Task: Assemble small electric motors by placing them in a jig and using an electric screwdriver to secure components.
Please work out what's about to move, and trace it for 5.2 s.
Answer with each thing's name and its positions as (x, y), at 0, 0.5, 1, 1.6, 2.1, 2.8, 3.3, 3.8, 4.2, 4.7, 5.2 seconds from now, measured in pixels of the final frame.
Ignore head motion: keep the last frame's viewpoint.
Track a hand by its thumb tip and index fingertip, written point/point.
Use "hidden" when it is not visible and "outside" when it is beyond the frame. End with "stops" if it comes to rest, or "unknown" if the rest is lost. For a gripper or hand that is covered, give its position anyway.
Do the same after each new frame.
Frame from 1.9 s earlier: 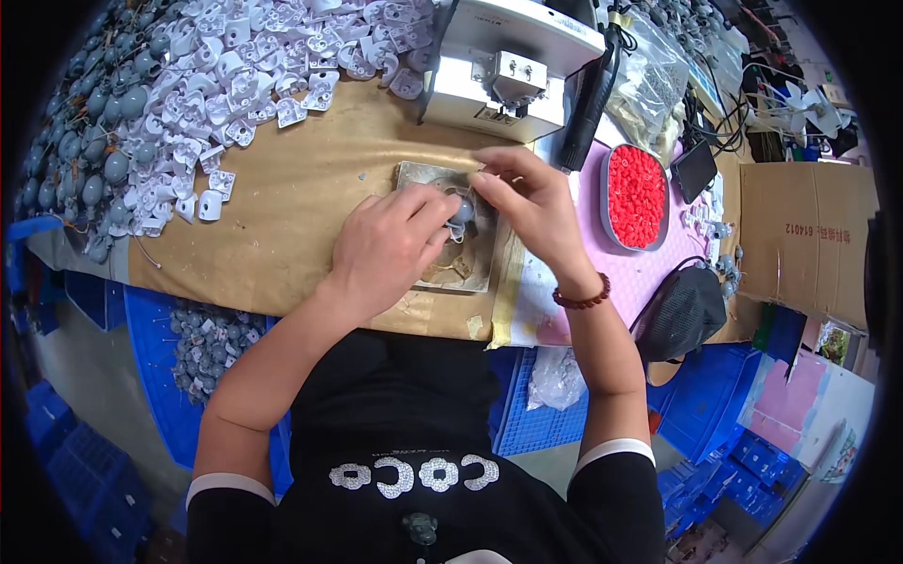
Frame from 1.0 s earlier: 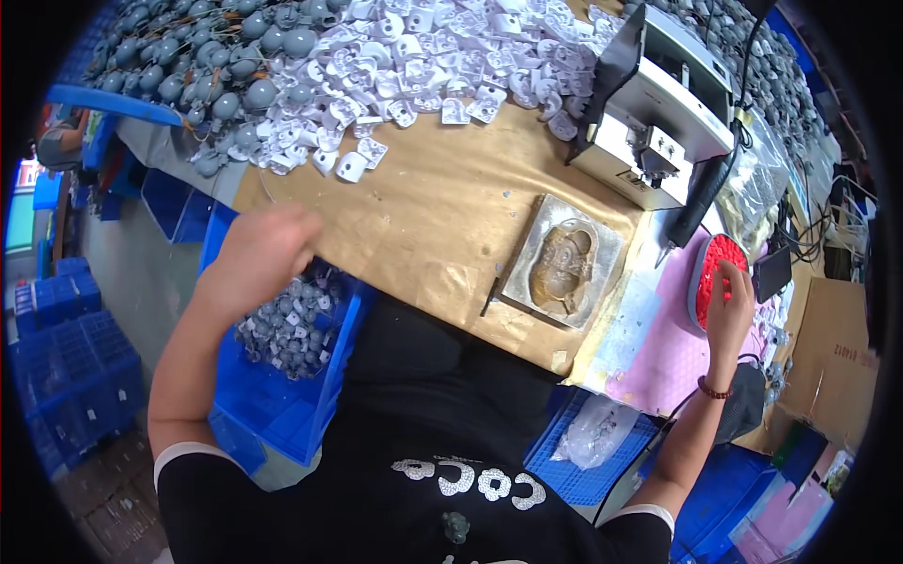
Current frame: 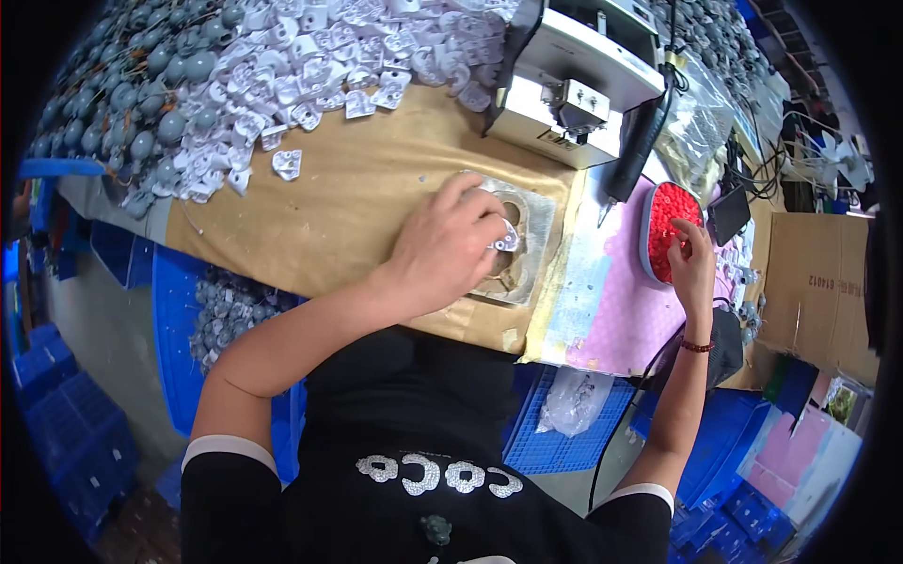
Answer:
grey ball motor with wires: hidden hidden hidden hidden hidden hidden hidden (448, 310) (458, 290) (526, 267) (584, 247)
left hand: (490, 253)/(499, 238) (482, 248)/(494, 231) (481, 246)/(487, 211) (483, 247)/(488, 215) (438, 132)/(445, 113) outside (535, 38)/(539, 20) (476, 335)/(482, 275) (457, 289)/(470, 256) (465, 270)/(498, 232) (465, 265)/(499, 232)
right hand: (675, 242)/(674, 231) (519, 236)/(518, 225) (527, 244)/(528, 229) (507, 257)/(505, 237) (509, 265)/(502, 239) (515, 269)/(516, 234) (562, 186)/(596, 113) (532, 267)/(528, 253) (515, 264)/(501, 232) (534, 267)/(526, 237) (569, 247)/(580, 232)

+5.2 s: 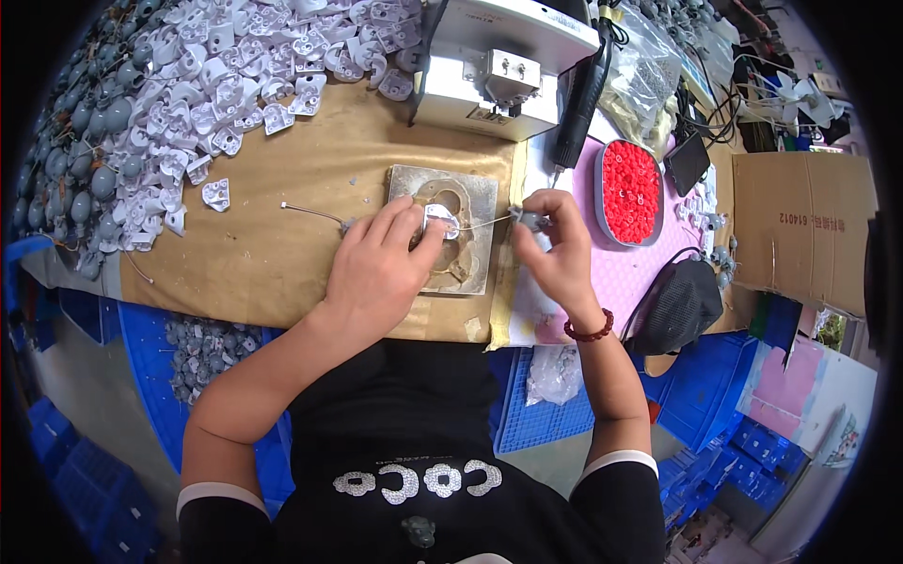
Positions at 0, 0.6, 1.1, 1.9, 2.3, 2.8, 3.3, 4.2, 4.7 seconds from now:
grey ball motor with wires: (533, 221) (497, 204) (452, 207) (452, 202) (454, 202) (449, 205) (447, 210) (452, 205) (457, 217)
black electric screwdriver: (583, 104) (583, 104) (583, 104) (602, 85) (657, 23) (634, 96) (650, 171) (606, 99) (575, 109)
left hand: (411, 262)/(439, 223) (411, 265)/(438, 227) (412, 258)/(430, 231) (432, 233)/(443, 200) (434, 233)/(443, 200) (433, 234)/(443, 202) (432, 232)/(438, 206) (435, 231)/(440, 197) (434, 239)/(444, 206)
right hand: (517, 223)/(526, 207) (504, 220)/(490, 194) (443, 227)/(465, 206) (583, 81)/(637, 65) (598, 0)/(596, 4) (512, 107)/(563, 32) (467, 194)/(519, 125) (611, 86)/(609, 85) (479, 178)/(478, 171)

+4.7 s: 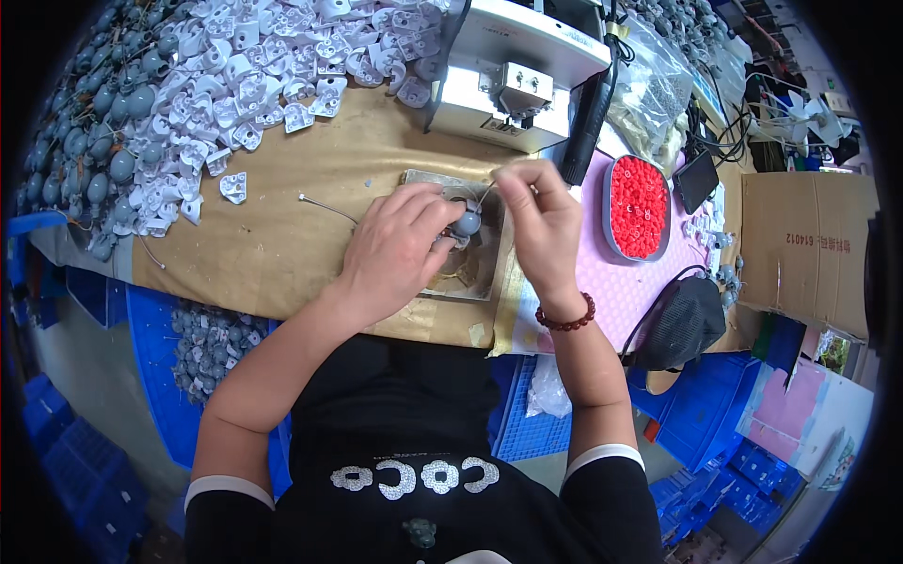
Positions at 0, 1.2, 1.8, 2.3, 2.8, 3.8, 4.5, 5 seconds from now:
white plastic housing: (233, 188) (247, 197) (455, 238) (446, 226) (448, 239) (451, 226) stops
grey ball motor with wires: hidden hidden hidden hidden hidden (431, 295) (410, 291) (479, 259)
left hand: (444, 243)/(455, 212) (253, 219)/(255, 207) (444, 246)/(458, 230) (416, 153)/(435, 115) outside (458, 310)/(468, 263) (414, 307)/(428, 281) (417, 272)/(449, 227)
right hand: (490, 186)/(490, 179) (633, 209)/(634, 205) (622, 214)/(625, 202) (465, 258)/(457, 236) (460, 271)/(457, 246) (504, 278)/(497, 259) (465, 260)/(452, 234) (493, 261)/(474, 235)

